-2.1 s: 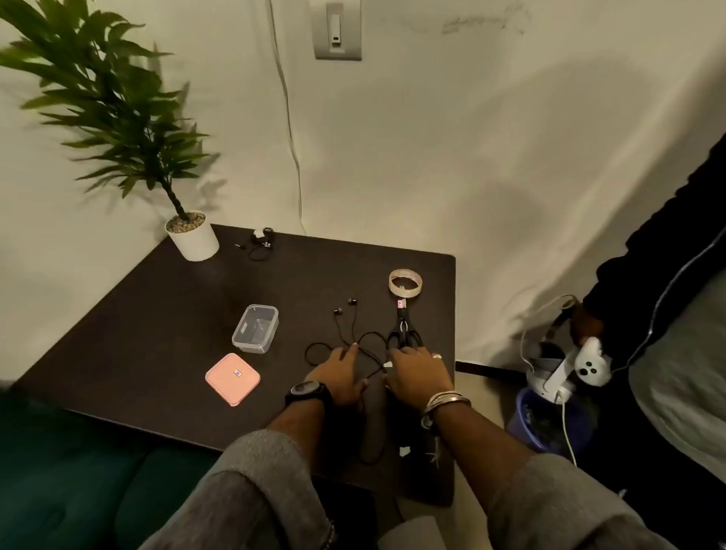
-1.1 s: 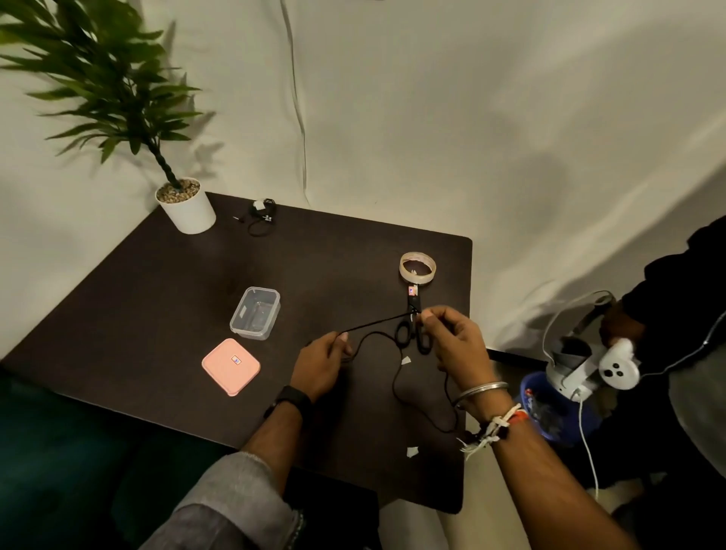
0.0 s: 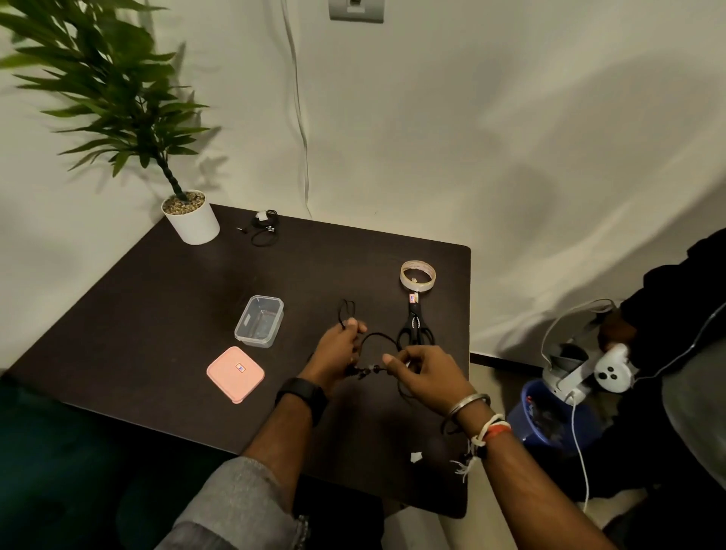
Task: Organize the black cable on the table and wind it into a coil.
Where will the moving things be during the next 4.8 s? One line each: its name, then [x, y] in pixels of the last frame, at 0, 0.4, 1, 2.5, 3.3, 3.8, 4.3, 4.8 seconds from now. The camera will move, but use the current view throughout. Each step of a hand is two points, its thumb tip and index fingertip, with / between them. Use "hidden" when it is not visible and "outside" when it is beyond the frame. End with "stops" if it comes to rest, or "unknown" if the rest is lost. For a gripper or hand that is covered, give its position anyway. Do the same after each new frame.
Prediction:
black earphone cable: [365, 354] [388, 347] [377, 343] [382, 364] [382, 376] [365, 367] [355, 362] [381, 371]
left hand: [355, 321]/[371, 337] [403, 346]/[410, 386] [392, 333]/[413, 357] [371, 337]/[403, 341] [392, 342]/[409, 370] [362, 333]/[378, 351] [358, 332]/[365, 353] [397, 350]/[392, 390]
right hand: [385, 356]/[390, 370] [400, 333]/[404, 322] [396, 349]/[394, 333] [400, 350]/[401, 347] [390, 362]/[397, 360] [390, 356]/[388, 347] [383, 386]/[385, 385] [399, 345]/[406, 335]

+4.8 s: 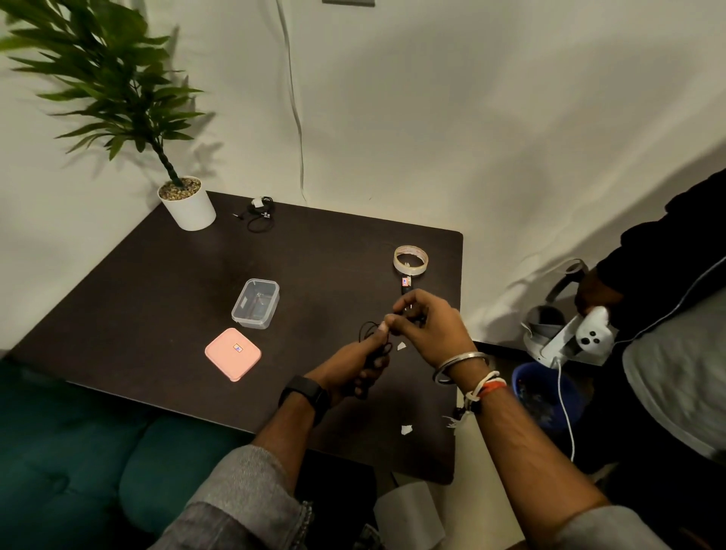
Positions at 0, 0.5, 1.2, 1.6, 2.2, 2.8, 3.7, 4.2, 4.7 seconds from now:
black earphone cable: [372, 346] [368, 348] [377, 349] [379, 352] [371, 348] [369, 346] [386, 353] [403, 349] [399, 327]
left hand: [387, 326]/[382, 363] [357, 318]/[381, 328] [376, 360]/[370, 366] [381, 363]/[381, 360] [385, 344]/[381, 367] [373, 339]/[370, 365] [377, 347]/[388, 363] [393, 326]/[410, 365] [394, 313]/[397, 340]
right hand: [388, 320]/[395, 311] [379, 343]/[376, 336] [362, 338]/[370, 298] [363, 351]/[360, 336] [380, 349]/[378, 342] [373, 336]/[367, 340] [390, 338]/[385, 334] [409, 340]/[406, 331] [397, 317]/[394, 309]

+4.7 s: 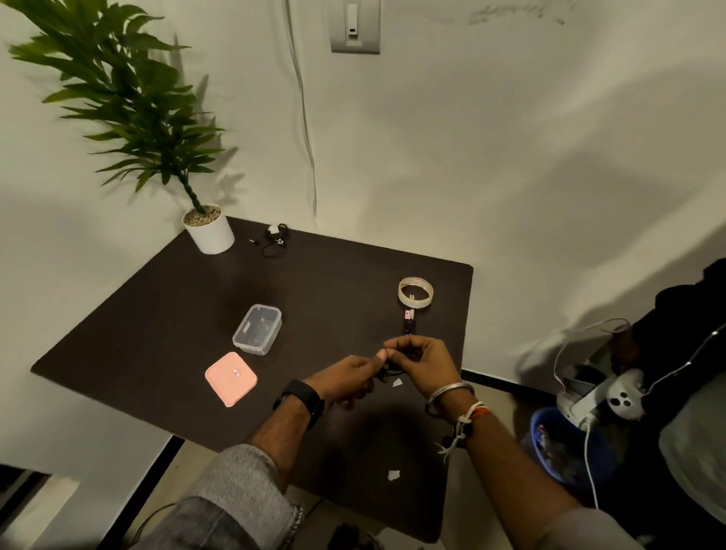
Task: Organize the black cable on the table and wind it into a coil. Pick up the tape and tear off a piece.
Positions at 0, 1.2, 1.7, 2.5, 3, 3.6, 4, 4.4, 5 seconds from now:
black earphone cable: [388, 366] [359, 316] [360, 309] [358, 306] [351, 311] [355, 323] [351, 326] [355, 326] [335, 327]
roll of masking tape: [415, 293] [415, 293] [382, 335] [382, 338] [379, 345] [379, 360] [371, 375] [363, 380] [354, 381]
left hand: [383, 351]/[386, 380] [362, 314]/[356, 338] [377, 315]/[370, 331] [381, 320]/[362, 329] [376, 325]/[359, 331] [388, 354]/[376, 338] [382, 354]/[360, 348] [379, 359]/[362, 350] [360, 356]/[342, 352]
right hand: [387, 355]/[384, 347] [429, 302]/[430, 306] [382, 344]/[378, 343] [393, 339]/[390, 339] [384, 350]/[391, 346] [391, 346]/[387, 341] [386, 349]/[382, 345] [380, 357]/[379, 347] [408, 353]/[412, 346]

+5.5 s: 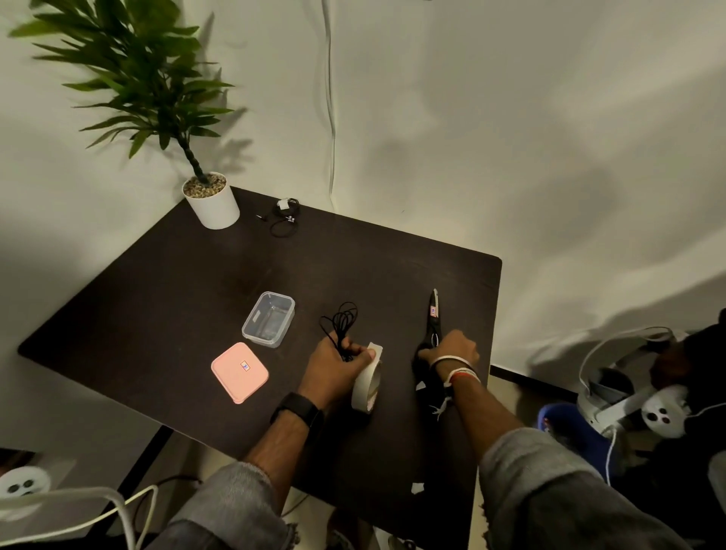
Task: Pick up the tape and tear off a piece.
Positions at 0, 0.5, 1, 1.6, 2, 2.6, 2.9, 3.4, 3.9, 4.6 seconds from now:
black earphone cable: [339, 324] [340, 310] [347, 311] [345, 312] [342, 314] [344, 310] [346, 308] [353, 306] [373, 309] [369, 302]
roll of masking tape: [365, 382] [366, 368] [367, 377] [371, 384] [369, 385] [360, 385] [360, 382] [365, 378] [368, 359] [370, 365]
black-handled scissors: [433, 331] [424, 348] [426, 386] [426, 387] [422, 389] [421, 388] [421, 386] [424, 381] [434, 377] [444, 382]
small piece of masking tape: hidden hidden hidden hidden hidden hidden hidden [382, 336] [395, 331] [404, 340]
left hand: [370, 353]/[349, 351] [367, 339]/[347, 336] [370, 341]/[352, 334] [370, 347]/[353, 337] [367, 351]/[351, 338] [366, 351]/[350, 338] [366, 346]/[352, 335] [372, 348]/[356, 333] [377, 341]/[370, 324] [397, 331]/[372, 327]
right hand: [419, 353]/[445, 348] [415, 367]/[423, 373] [426, 418]/[431, 405] [424, 427]/[434, 391] [420, 427]/[429, 395] [421, 423]/[431, 391] [422, 421]/[431, 393] [422, 412]/[436, 389] [430, 406]/[453, 391] [446, 408]/[465, 396]

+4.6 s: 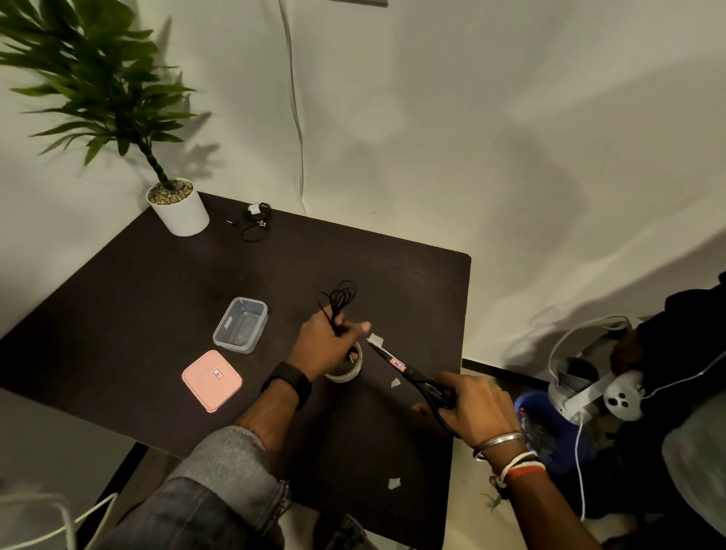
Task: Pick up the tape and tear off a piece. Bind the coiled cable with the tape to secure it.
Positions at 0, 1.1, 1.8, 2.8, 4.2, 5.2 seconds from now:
black earphone cable: [338, 303] [310, 305] [319, 312] [357, 332] [359, 343] [368, 347]
black-handled scissors: [415, 378] [399, 357] [384, 432] stops
small piece of masking tape: [375, 339] [353, 335] [345, 340] [375, 295] [379, 285] [366, 312]
left hand: [367, 330]/[343, 328] [343, 331]/[321, 327] [351, 341]/[328, 338] [343, 349]/[337, 339] [353, 350]/[356, 374] [351, 353]/[357, 378]
right hand: [417, 403]/[436, 390] [416, 386]/[418, 361] [350, 343]/[350, 345] [329, 338]/[391, 278] [359, 339]/[402, 264] [359, 342]/[403, 276]

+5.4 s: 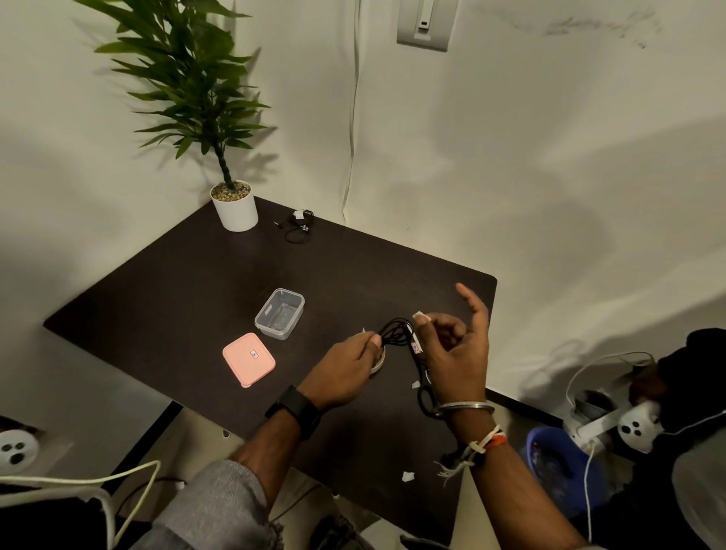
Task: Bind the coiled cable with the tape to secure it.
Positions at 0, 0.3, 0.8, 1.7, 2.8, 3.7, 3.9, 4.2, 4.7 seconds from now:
black earphone cable: [392, 333] [394, 326] [398, 324] [386, 315] [394, 315] [402, 322] [403, 324] [404, 322] [399, 328]
small piece of masking tape: [417, 316] [388, 342] [394, 338] [405, 331] hidden hidden hidden hidden hidden
left hand: [379, 335]/[378, 360] [378, 328]/[384, 356] [383, 334]/[386, 354] [372, 324]/[376, 318] [382, 325]/[381, 316] [387, 330]/[390, 324] [387, 326]/[392, 324] [384, 320]/[396, 323] [398, 348]/[404, 346]
right hand: [413, 324]/[453, 290] [393, 348]/[421, 312] [392, 339]/[394, 333] [407, 337]/[418, 324] [394, 333]/[393, 331] [395, 333]/[393, 326] [399, 331]/[397, 328] stops

